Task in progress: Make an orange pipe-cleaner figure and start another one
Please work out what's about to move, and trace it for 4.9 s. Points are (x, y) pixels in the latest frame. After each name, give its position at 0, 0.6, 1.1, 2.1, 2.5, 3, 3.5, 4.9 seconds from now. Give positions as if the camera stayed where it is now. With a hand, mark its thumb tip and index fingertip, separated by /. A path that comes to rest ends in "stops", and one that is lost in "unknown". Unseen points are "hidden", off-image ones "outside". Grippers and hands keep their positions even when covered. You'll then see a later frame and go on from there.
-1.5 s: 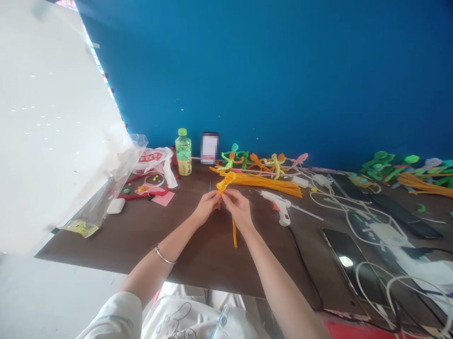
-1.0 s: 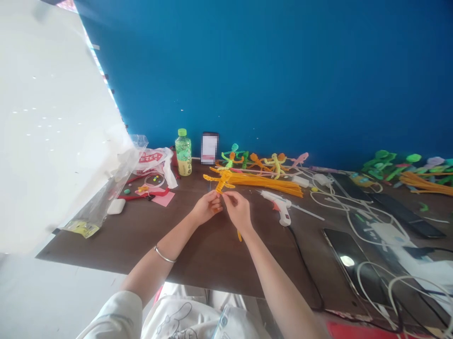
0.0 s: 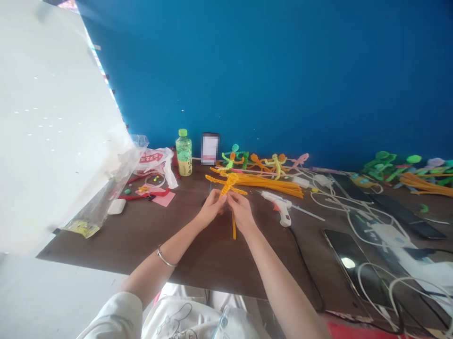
left hand: (226, 195)/(222, 197) (222, 192)/(222, 201) (220, 195)/(222, 204) (222, 192)/(221, 199) (222, 200)/(214, 205) (225, 196)/(227, 206) (226, 197)/(225, 204) (223, 199)/(224, 195)

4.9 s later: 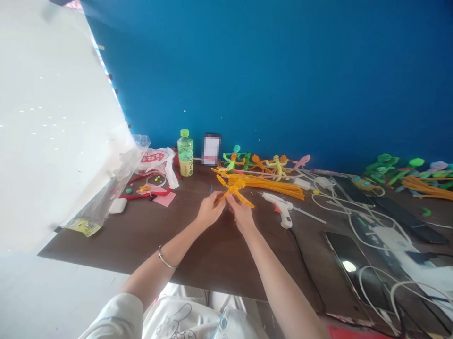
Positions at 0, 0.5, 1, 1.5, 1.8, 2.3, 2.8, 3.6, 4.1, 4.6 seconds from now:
left hand: (224, 200)/(225, 196) (218, 196)/(219, 204) (223, 195)/(223, 202) (224, 199)/(220, 202) (225, 200)/(225, 204) (223, 196)/(225, 199) (224, 193)/(226, 198) (226, 196)/(226, 203) stops

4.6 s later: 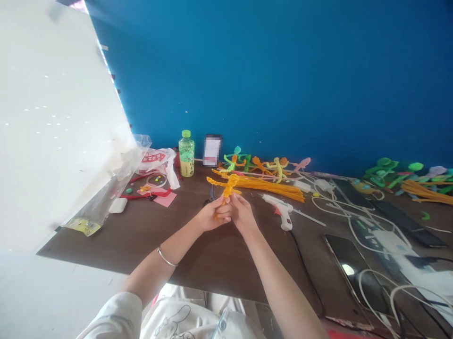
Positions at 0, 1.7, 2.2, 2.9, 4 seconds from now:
left hand: (224, 195)/(226, 203) (232, 199)/(229, 207) (230, 200)/(229, 205) (232, 203)/(233, 210) (227, 203)/(229, 201)

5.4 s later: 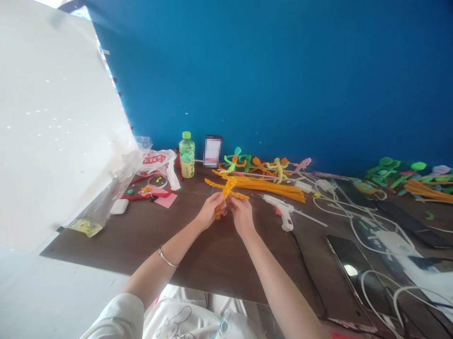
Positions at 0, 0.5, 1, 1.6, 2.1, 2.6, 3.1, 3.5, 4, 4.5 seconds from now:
right hand: (232, 198)/(233, 195) (233, 197)/(236, 193) (230, 198)/(229, 197) (228, 199)/(228, 197) (227, 200)/(226, 199) stops

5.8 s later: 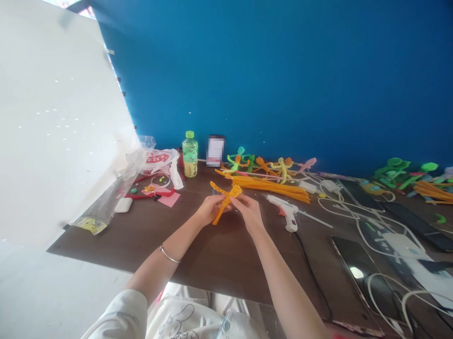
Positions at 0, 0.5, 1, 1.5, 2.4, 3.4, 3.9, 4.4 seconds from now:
orange pipe-cleaner figure: (227, 200) (228, 201) (227, 201) (228, 202) (226, 197) (226, 193) (233, 197) (232, 187)
left hand: (226, 196)/(230, 199) (227, 199)/(230, 201) (228, 198)/(230, 202) (229, 200)/(228, 199) (224, 194)/(224, 195) (228, 200)/(228, 193) (234, 204)/(220, 199) (227, 200)/(223, 189)

